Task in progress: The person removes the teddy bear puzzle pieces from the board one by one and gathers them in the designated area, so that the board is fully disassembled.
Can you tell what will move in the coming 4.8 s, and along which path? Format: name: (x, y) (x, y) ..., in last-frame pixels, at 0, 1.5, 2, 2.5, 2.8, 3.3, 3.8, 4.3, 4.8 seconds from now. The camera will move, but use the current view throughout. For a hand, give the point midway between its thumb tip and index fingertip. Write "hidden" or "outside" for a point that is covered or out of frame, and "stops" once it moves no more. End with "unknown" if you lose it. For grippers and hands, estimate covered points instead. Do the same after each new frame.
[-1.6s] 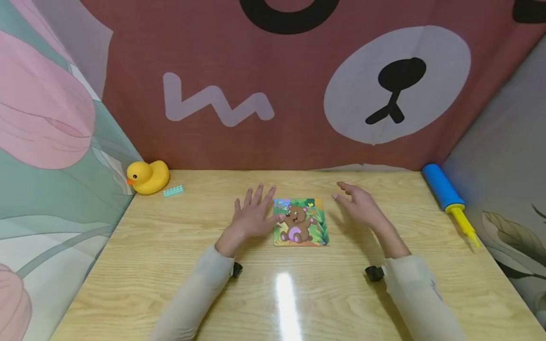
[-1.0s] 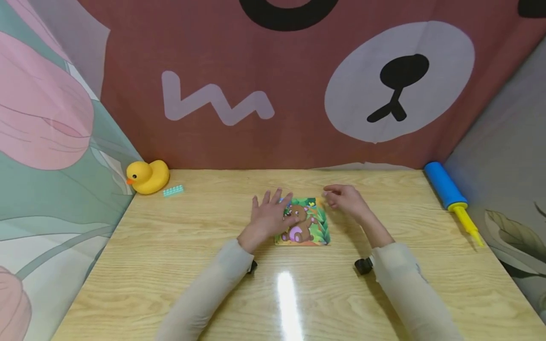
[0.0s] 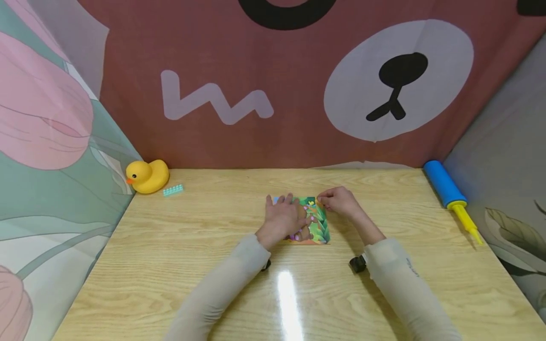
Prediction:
green puzzle piece with yellow butterfly: (312, 204) (311, 204) (312, 203) (312, 204) (317, 203) (344, 201) (375, 202) (387, 206) (384, 207)
right hand: (321, 199) (321, 198) (319, 198) (319, 199) (325, 198) (352, 194) (384, 195) (394, 200) (393, 201)

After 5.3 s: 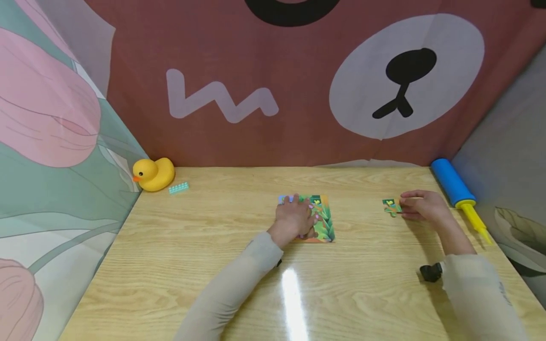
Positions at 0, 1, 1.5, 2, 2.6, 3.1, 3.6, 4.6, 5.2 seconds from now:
puzzle piece with bear's head: hidden hidden (302, 201) (302, 201) (302, 201) (301, 202) (303, 203) (319, 198) (351, 197)
right hand: (403, 198) (363, 190) (332, 190) (317, 198) (316, 200) (316, 199) (314, 199) (330, 191) (363, 190)

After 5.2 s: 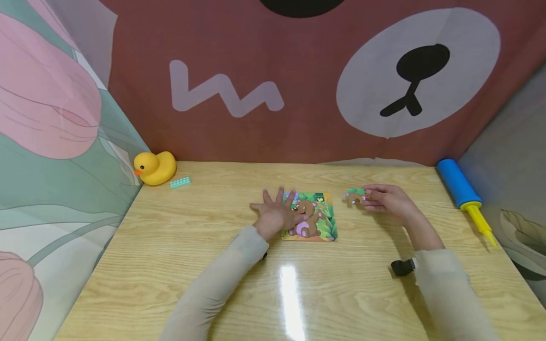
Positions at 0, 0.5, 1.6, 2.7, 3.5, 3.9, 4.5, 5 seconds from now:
puzzle piece with bear's head: (356, 196) (374, 200) (374, 203) (374, 204) hidden hidden (373, 204) (373, 204)
right hand: (368, 189) (388, 193) (389, 196) (388, 194) (358, 187) (332, 187) (305, 193) (300, 203)

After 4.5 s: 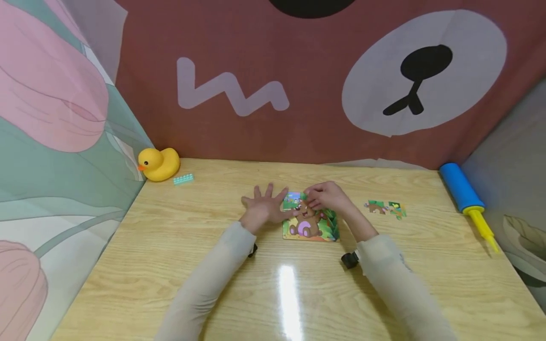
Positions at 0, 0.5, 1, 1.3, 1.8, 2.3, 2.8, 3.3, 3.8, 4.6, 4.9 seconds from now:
blue and green corner puzzle piece: (292, 201) (292, 201) (292, 201) (293, 200) (294, 200) (292, 200) (307, 195) (337, 192) (355, 200) stops
right hand: (308, 193) (302, 203) (302, 204) (303, 201) (303, 204) (302, 202) (318, 196) (348, 194) (363, 201) (367, 203) (371, 203)

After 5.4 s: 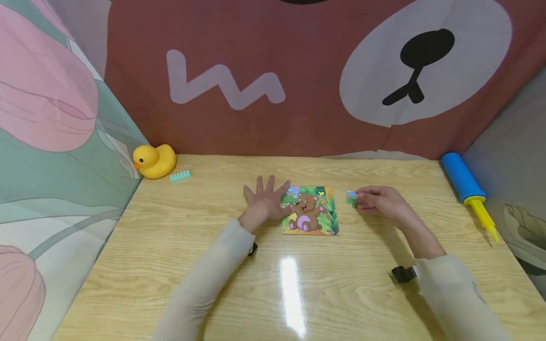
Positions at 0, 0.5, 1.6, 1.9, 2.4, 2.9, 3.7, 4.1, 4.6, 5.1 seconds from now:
puzzle piece with paw and leaves: (323, 208) (323, 208) (323, 208) (323, 209) (322, 208) (323, 206) (328, 199) (344, 198) (362, 203) (386, 211)
left hand: (295, 195) (318, 197) (325, 210) stops
right hand: (361, 194) (339, 194) (332, 201) (332, 201) (333, 200) (333, 202) (339, 192) (355, 191) (372, 197) (395, 205)

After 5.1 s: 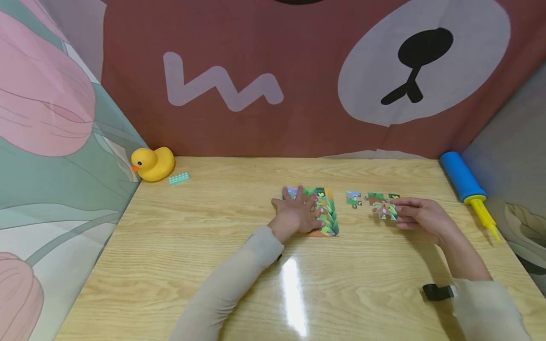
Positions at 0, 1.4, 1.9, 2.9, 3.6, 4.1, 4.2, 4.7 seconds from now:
puzzle piece with paw and leaves: (386, 211) (404, 220) stops
left hand: (324, 211) (324, 210) (326, 213) (324, 210) (309, 204) unknown
right hand: (395, 205) (416, 211) (416, 204) (347, 194) (320, 198) (319, 201) stops

